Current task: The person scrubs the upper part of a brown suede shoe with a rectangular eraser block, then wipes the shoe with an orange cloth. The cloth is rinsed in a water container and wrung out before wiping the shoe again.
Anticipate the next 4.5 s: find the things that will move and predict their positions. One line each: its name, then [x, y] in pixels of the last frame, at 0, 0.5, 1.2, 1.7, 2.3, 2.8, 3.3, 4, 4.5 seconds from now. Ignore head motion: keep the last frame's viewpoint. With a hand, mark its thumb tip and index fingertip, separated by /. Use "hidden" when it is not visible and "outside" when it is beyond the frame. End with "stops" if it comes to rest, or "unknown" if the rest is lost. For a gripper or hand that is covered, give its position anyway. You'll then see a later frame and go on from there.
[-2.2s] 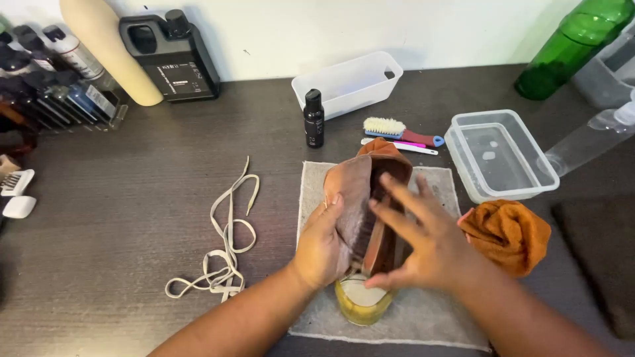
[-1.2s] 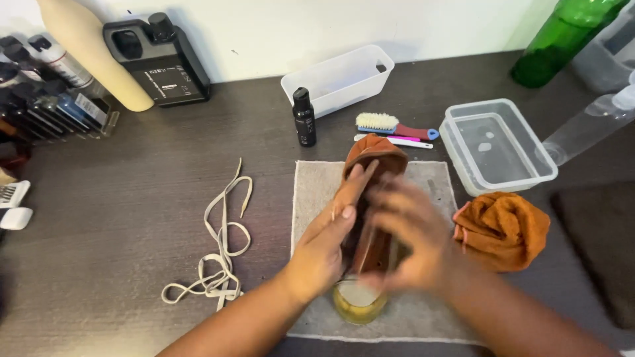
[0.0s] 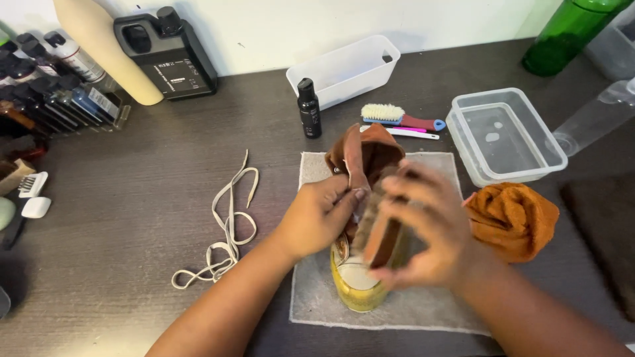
wooden shoe brush: [387, 223] [372, 216] [381, 202] [359, 231] [384, 198] [372, 226] [383, 203] [388, 198] [355, 247]
left hand: [359, 193]/[352, 209] [349, 188]/[338, 204] [351, 191]/[335, 209] [347, 187]/[336, 208] [348, 188]/[336, 210] [342, 186]/[346, 207] [337, 184]/[342, 198] [340, 185]/[338, 204] [338, 185]/[338, 204]
right hand: [369, 279]/[387, 205] [354, 253]/[364, 200] [358, 232]/[374, 183] [339, 263]/[347, 213] [363, 224]/[383, 178] [356, 283]/[352, 208] [365, 246]/[372, 191] [369, 237]/[381, 182] [344, 306]/[335, 252]

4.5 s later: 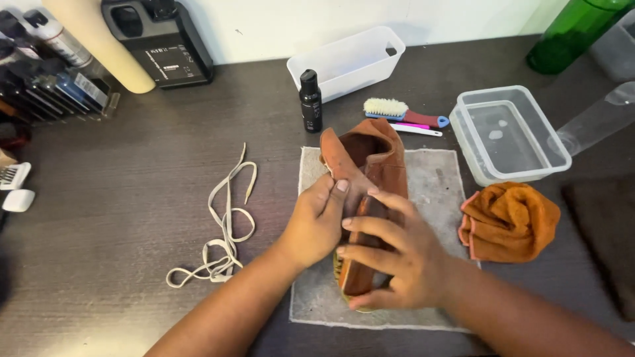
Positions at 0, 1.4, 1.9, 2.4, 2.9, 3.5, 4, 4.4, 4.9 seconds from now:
wooden shoe brush: [361, 248] [367, 228] [371, 229] [371, 226] [362, 245] [388, 215] [393, 204] [388, 217] [372, 242]
left hand: [342, 183]/[342, 202] [349, 182]/[339, 206] [348, 184]/[332, 206] [347, 182]/[336, 208] [349, 182]/[331, 207] [348, 184]/[350, 207] [354, 186]/[339, 211] [358, 189]/[345, 214] [355, 187]/[353, 213]
right hand: [350, 309]/[341, 252] [349, 274]/[350, 232] [347, 260]/[355, 211] [351, 262]/[357, 217] [337, 282]/[346, 232] [368, 254]/[373, 193] [366, 241]/[387, 187] [361, 254]/[381, 202] [358, 283]/[360, 233]

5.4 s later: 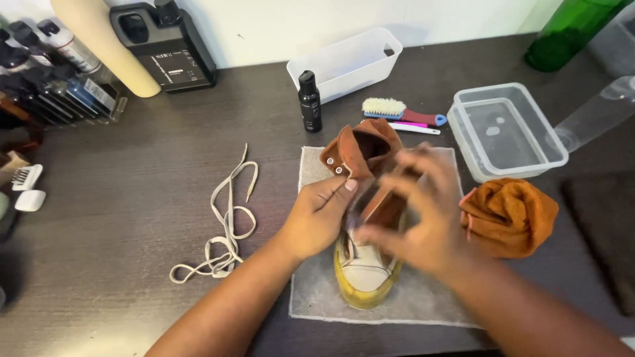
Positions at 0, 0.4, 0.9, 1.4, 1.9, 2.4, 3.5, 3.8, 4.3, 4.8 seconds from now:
brown suede high-top shoe: [365, 214] [363, 214] [369, 215] [371, 214] [367, 215] [369, 215] [378, 214] [380, 213] [374, 212] [379, 212]
wooden shoe brush: [387, 198] [368, 232] [432, 166] [414, 196] [366, 231] [414, 167] [407, 179] [421, 162] [370, 219] [408, 196]
left hand: [353, 183]/[347, 210] [356, 185]/[352, 209] [365, 191]/[359, 198] [358, 184]/[372, 178] [351, 186]/[381, 173] [364, 205]/[390, 160] [368, 206]/[384, 173] [371, 203]/[393, 169] [358, 196]/[380, 165] [354, 182]/[383, 170]
right hand: [358, 239]/[383, 184] [344, 270]/[356, 220] [404, 203]/[444, 148] [385, 243]/[425, 178] [348, 279]/[354, 231] [388, 190]/[423, 145] [378, 207]/[410, 155] [391, 182]/[422, 139] [347, 268]/[352, 223] [382, 247]/[411, 183]

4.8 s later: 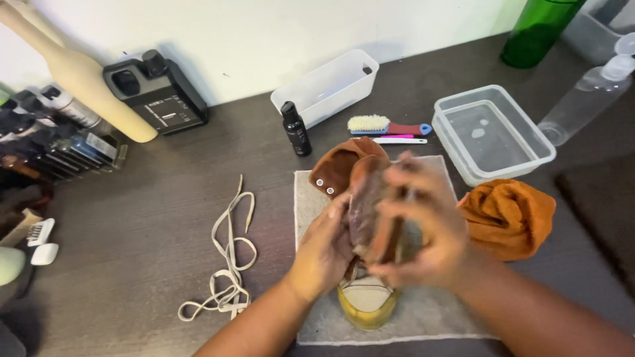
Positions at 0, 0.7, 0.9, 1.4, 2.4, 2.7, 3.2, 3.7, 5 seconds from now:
wooden shoe brush: [385, 218] [401, 188] [367, 247] [383, 201] [378, 199] [384, 197] [367, 226] [364, 224] [358, 239]
left hand: [338, 206]/[366, 191] [367, 233]/[381, 211] [354, 235]/[366, 216] [346, 213]/[359, 193] [344, 209]/[370, 194] [344, 210]/[370, 184] [342, 206]/[367, 191] [337, 208]/[371, 181] [331, 205]/[368, 169]
right hand: [367, 270]/[384, 206] [378, 216]/[402, 165] [349, 300]/[345, 248] [363, 230]/[381, 182] [358, 228]/[377, 177] [365, 235]/[379, 182] [350, 266]/[358, 211] [341, 269]/[343, 215] [353, 292]/[349, 244]

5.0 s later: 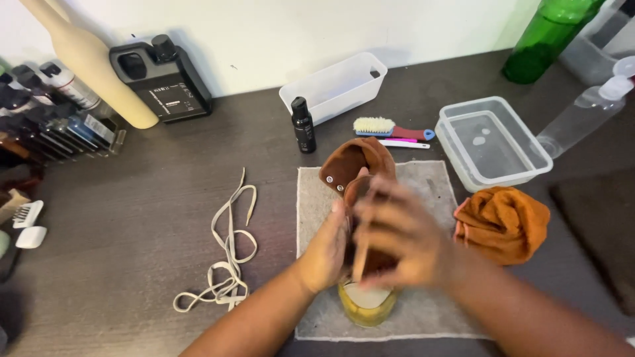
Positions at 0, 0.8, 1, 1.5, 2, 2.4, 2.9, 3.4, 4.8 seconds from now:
wooden shoe brush: [367, 236] [394, 184] [372, 239] [395, 200] [367, 255] [369, 244] [385, 200] [367, 247] [386, 230]
left hand: [346, 200]/[380, 168] [346, 205]/[405, 185] [334, 200]/[384, 180] [346, 202]/[394, 171] [338, 197]/[384, 181] [340, 204]/[381, 194] [355, 206]/[383, 175] [342, 197]/[365, 172] [332, 195]/[373, 184]
right hand: [359, 288]/[359, 239] [376, 212]/[395, 166] [359, 286]/[357, 233] [378, 235]/[394, 177] [351, 307]/[352, 251] [352, 283]/[346, 233] [366, 219]/[388, 170] [354, 293]/[355, 235] [368, 280]/[370, 216]

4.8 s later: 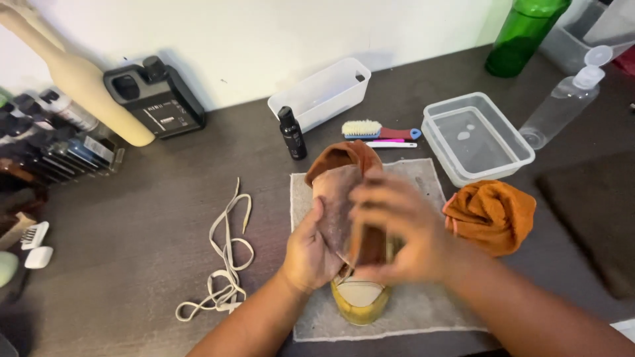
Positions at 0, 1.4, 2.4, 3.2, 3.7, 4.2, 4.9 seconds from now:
brown suede high-top shoe: [357, 232] [358, 232] [354, 233] [338, 236] [350, 231] [349, 234] [354, 232]
wooden shoe brush: [369, 230] [408, 192] [408, 192] [408, 192] [408, 192] [408, 192] hidden
orange cloth: [491, 216] [474, 215] [343, 178] [342, 232] [353, 265] [331, 215] [379, 174]
left hand: [319, 199]/[358, 186] [340, 205]/[354, 196] [328, 200]/[355, 186] [310, 191]/[340, 203] [320, 197]/[356, 195] [319, 186]/[353, 183] [324, 193]/[347, 194]
right hand: [355, 279]/[353, 218] [453, 243]/[478, 186] [354, 184]/[346, 155] [344, 250]/[315, 234] [369, 284]/[336, 261] [329, 242]/[329, 184] [382, 189]/[374, 170]

